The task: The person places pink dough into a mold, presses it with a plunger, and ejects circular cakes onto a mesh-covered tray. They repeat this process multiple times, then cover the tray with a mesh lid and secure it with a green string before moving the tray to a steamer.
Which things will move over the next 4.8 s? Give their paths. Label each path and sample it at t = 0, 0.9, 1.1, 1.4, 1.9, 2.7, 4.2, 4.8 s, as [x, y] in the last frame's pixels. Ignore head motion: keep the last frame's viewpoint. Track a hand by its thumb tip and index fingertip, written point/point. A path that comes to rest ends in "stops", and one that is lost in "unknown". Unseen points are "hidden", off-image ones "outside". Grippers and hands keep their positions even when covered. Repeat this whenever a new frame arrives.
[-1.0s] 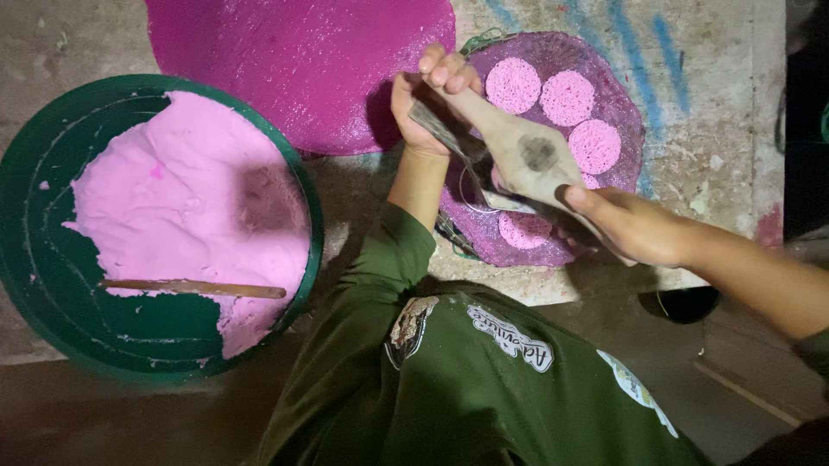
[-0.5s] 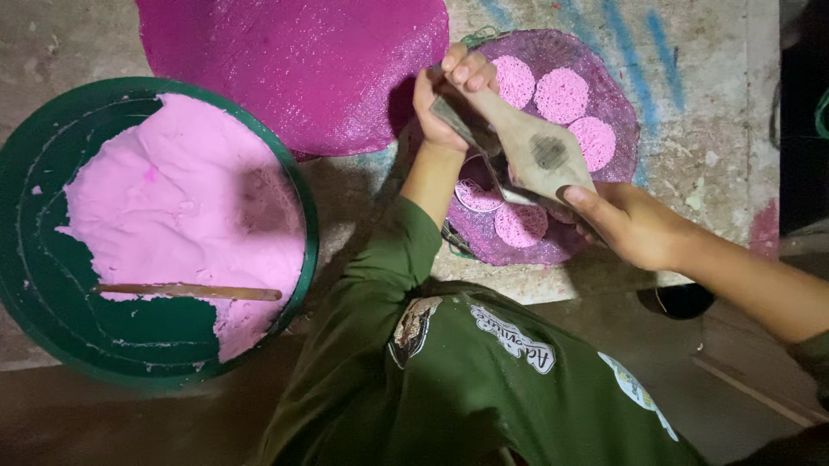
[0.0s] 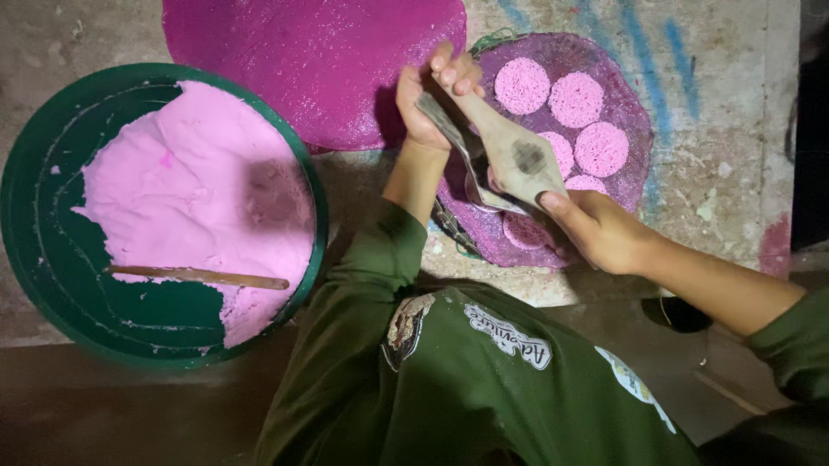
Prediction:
wooden dough press with brass nozzle: [516, 155] [550, 149] [651, 149] [720, 172] [687, 152] [476, 94] [474, 73] [748, 190]
white plastic ring mold: [486, 188] [486, 188] [486, 188] [488, 178] [471, 124] hidden [468, 124] [468, 114]
left hand: [421, 66]/[436, 75] [453, 77]/[481, 60] [481, 195]/[490, 122] [477, 207]/[482, 119] [472, 150]/[454, 62] [369, 35]/[390, 53] [364, 0]/[397, 6] [457, 149]/[457, 61]
right hand: [551, 196]/[558, 235] [583, 207]/[553, 197] [672, 231]/[610, 185] [725, 246]/[671, 175] [680, 223]/[632, 181] [519, 119]/[543, 144] [514, 105]/[525, 106] [697, 225]/[696, 240]

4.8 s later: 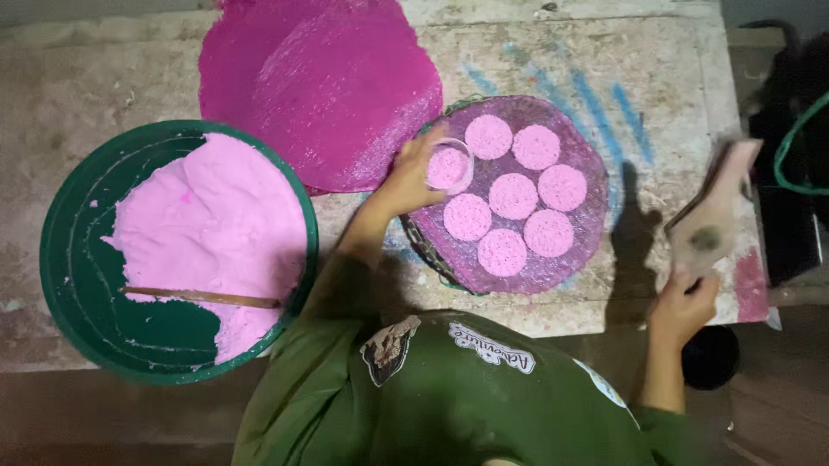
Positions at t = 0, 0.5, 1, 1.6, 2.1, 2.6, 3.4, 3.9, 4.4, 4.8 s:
wooden dough press with brass nozzle: [706, 227] [631, 260] [635, 255] [635, 255] [635, 255] [635, 255] [635, 255] [635, 255] [635, 255] [617, 246]
white plastic ring mold: [448, 166] [374, 225] hidden hidden [375, 229] [375, 229] [375, 229] [375, 229] [375, 229] [364, 230]
purple mesh sheet with pink cakes: [508, 194] [508, 194] [495, 179] [579, 119] [639, 80] [634, 76] stops
round magenta mesh sheet: [321, 91] [321, 91] [321, 91] [321, 91] [321, 91] [321, 91] [311, 77] [426, 63] [496, 174] [488, 169]
left hand: [443, 197]/[439, 125] [386, 240]/[356, 197] [401, 166]/[388, 151] [476, 89]/[466, 84] [560, 45]/[560, 30] [364, 186]/[349, 141] [344, 123]/[340, 124] [422, 75]/[418, 83] [531, 229]/[535, 208] [376, 207]/[357, 192]
right hand: [675, 265]/[678, 280] [619, 286]/[655, 298] [580, 137]/[590, 127] [682, 76]/[685, 81] [738, 45]/[763, 20] [634, 184]/[634, 169] [650, 250]/[652, 239] [630, 256]/[631, 242] [571, 217]/[579, 194] [605, 273]/[649, 250]

